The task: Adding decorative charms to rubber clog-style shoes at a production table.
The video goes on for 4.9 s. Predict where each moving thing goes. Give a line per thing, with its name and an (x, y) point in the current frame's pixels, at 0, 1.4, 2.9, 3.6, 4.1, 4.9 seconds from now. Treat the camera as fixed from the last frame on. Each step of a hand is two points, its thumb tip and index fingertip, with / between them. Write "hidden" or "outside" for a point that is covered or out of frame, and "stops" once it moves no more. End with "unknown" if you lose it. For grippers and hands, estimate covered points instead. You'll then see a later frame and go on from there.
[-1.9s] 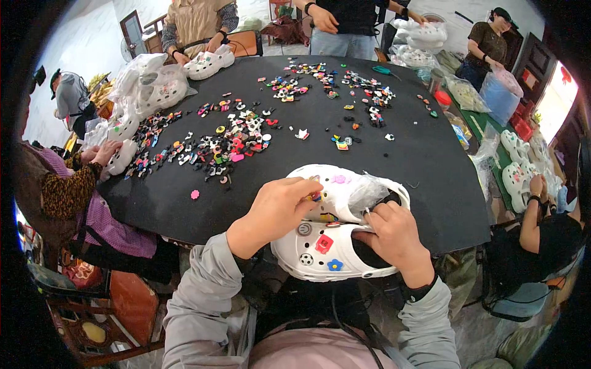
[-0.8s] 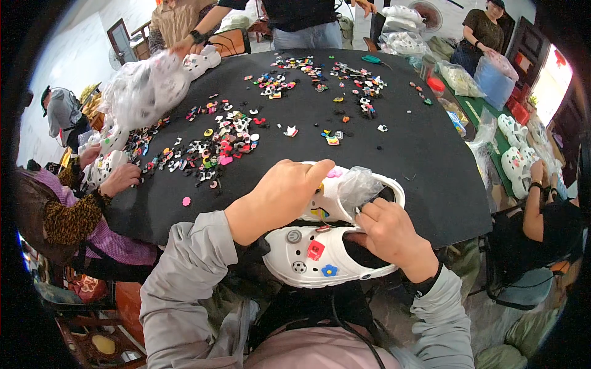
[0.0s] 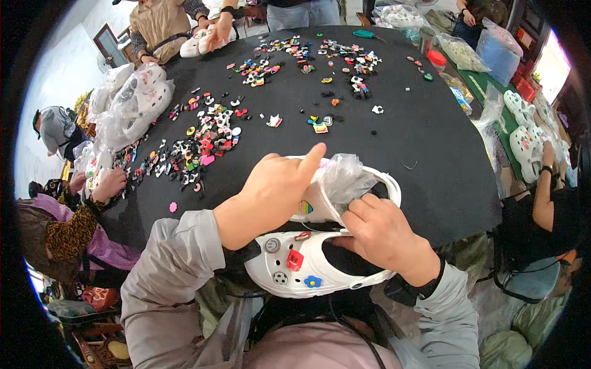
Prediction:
pair of white clogs with charms: (321, 229) (509, 145) hidden hidden hidden hidden
green woven sack: hidden hidden (220, 297) (224, 297) (223, 305) (206, 304)
left hand: (302, 187)/(319, 148) (259, 241)/(252, 218) (227, 309)/(219, 311) (231, 304)/(221, 304) (252, 308)/(253, 308) (261, 324)/(260, 320)
right hand: (339, 243)/(348, 227) (513, 156)/(519, 156) (315, 246)/(299, 224) (305, 246)/(289, 224) (301, 246)/(288, 225) (253, 307)/(244, 304)

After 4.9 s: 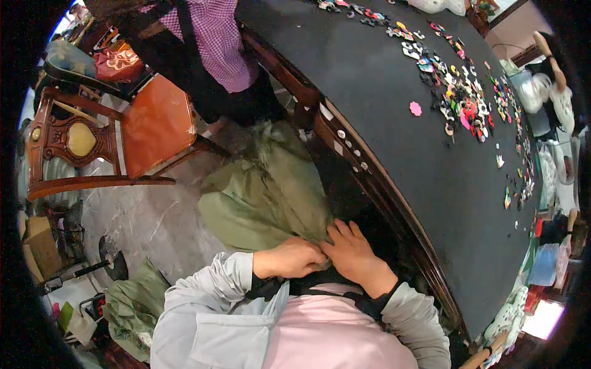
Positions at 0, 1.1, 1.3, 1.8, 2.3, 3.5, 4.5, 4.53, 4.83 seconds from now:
green woven sack: (268, 196) (273, 205) (278, 207) (279, 222) (277, 252) (313, 228) (287, 212) (293, 210) (287, 205)
left hand: (318, 271)/(316, 265) (206, 203)/(219, 193) (203, 205)/(218, 196) (203, 244)/(245, 209) (157, 279)/(152, 261) (266, 165)/(278, 152) (278, 217)/(279, 207) (278, 217)/(279, 208) (270, 197)/(270, 189)
right hand: (333, 252)/(322, 240) (356, 258)/(354, 255) (359, 255)/(361, 253) (306, 276)/(300, 233) (346, 312)/(351, 306) (352, 323)/(358, 319) (330, 306)/(332, 299) (333, 304)/(336, 297) (321, 307)/(322, 301)

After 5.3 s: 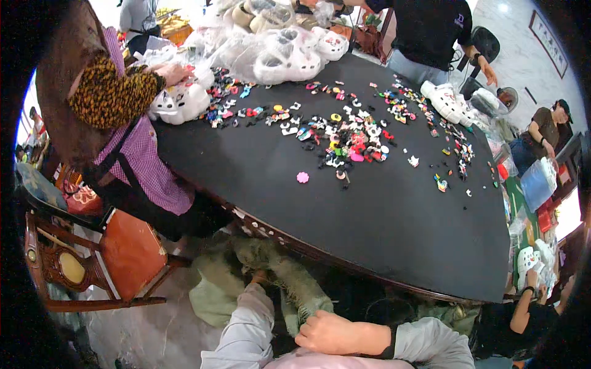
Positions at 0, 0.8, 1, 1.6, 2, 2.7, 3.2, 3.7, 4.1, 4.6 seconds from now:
green woven sack: (263, 281) (236, 301) (252, 294) (279, 252) (277, 274) (270, 273) (255, 295) (292, 298) stops
teal clog with bow and strawberry charms: hidden hidden hidden hidden hidden hidden hidden (236, 289) (223, 340) (394, 253)
teal clog with V and pink charms: hidden hidden hidden hidden hidden hidden hidden (242, 272) (238, 315) (440, 208)
clear plastic shoe bag: hidden hidden hidden hidden hidden hidden hidden (236, 278) (208, 308) (402, 213)
left hand: (276, 275)/(275, 272) (226, 315)/(228, 300) (257, 319)/(260, 301) (307, 276)/(314, 266) (280, 281)/(282, 270) (286, 267)/(284, 258) (236, 273)/(234, 263) (206, 289)/(195, 274) (156, 315)/(145, 279) (324, 188)/(328, 184)
right hand: (309, 345)/(309, 339) outside/(288, 367) outside/(268, 363) (318, 316)/(317, 306) (327, 316)/(334, 313) (324, 317)/(329, 313) (271, 355)/(269, 346) (317, 306)/(317, 300) (370, 297)/(368, 290) (442, 282)/(456, 266)

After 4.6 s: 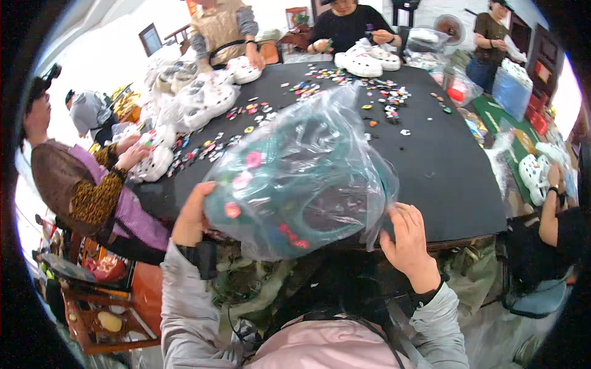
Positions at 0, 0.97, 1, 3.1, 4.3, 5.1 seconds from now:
teal clog with bow and strawberry charms: (300, 217) (331, 217) (331, 218) (368, 193) stops
teal clog with V and pink charms: (291, 161) (317, 174) (318, 175) (382, 154) stops
clear plastic shoe bag: (305, 180) (331, 193) (331, 193) (250, 253) (326, 243) (416, 177)
left hand: (214, 185)/(228, 182) (274, 213)/(253, 193) (275, 214)/(253, 194) (225, 250)/(233, 243) (332, 254)/(340, 235) (314, 222)/(314, 204)
right hand: (385, 232)/(388, 209) (398, 180)/(398, 164) (394, 180)/(393, 165) (326, 291)/(333, 204) (322, 275)/(309, 252) (436, 182)/(428, 175)

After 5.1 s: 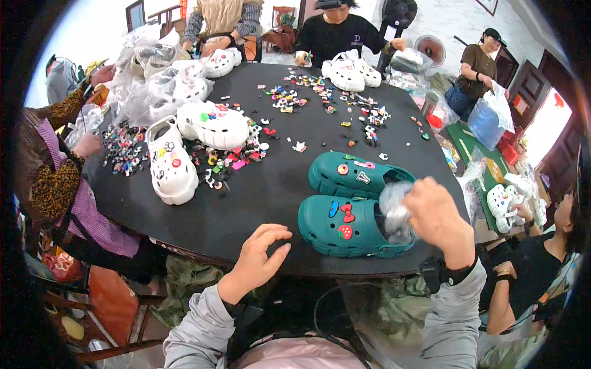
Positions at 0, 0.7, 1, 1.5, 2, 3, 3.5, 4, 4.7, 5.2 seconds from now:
teal clog with bow and strawberry charms: (356, 227) (351, 231) (355, 229) (359, 232) (359, 230) (364, 230) (369, 231) stops
clear plastic shoe bag: (397, 208) (394, 223) (395, 221) hidden hidden (385, 222) stops
small green shoe charm: hidden hidden hidden hidden hidden (235, 183) (274, 184) (333, 237) (353, 238) (353, 239)
left hand: (288, 248)/(288, 229) (304, 247)/(298, 216) (305, 245)/(304, 214) (269, 205)/(269, 187) (234, 180)/(237, 174) (238, 186)/(237, 179) (267, 181)/(266, 176) (326, 235)/(326, 227) (350, 237)/(350, 227) (347, 233)/(354, 199)
right hand: (417, 216)/(411, 208) (402, 238)/(402, 213) (391, 253)/(402, 226) (390, 212)/(389, 223) (385, 218)/(393, 220) (366, 255)/(380, 225) (364, 255)/(380, 225) (357, 246)/(373, 238) (361, 246)/(374, 240) (362, 247)/(372, 242)

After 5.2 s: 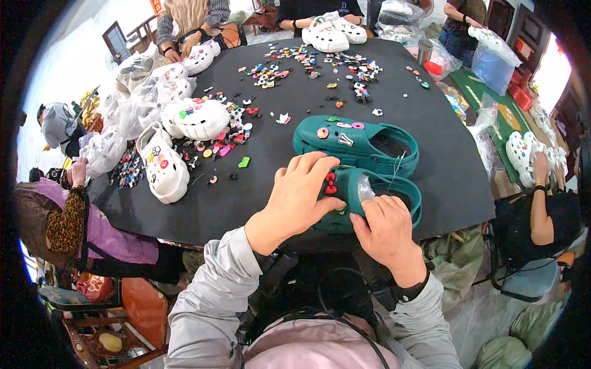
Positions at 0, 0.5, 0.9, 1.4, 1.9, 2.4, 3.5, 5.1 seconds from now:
small green shoe charm: (343, 209) (346, 207) (345, 206) (341, 209) (339, 200) (339, 200) hidden (353, 199)
left hand: (337, 203)/(336, 164) (340, 208)/(336, 179) (334, 214)/(339, 201) (337, 213)/(333, 198) (332, 211)/(335, 190) (326, 206)/(327, 169) (339, 208)/(347, 163) (311, 190)/(290, 155)
right hand: (354, 217)/(365, 211) (358, 214)/(368, 208) (359, 214)/(369, 205) (356, 214)/(367, 206) (357, 213)/(367, 204) (353, 212)/(366, 209) (355, 213)/(364, 210) (348, 203)/(371, 196)

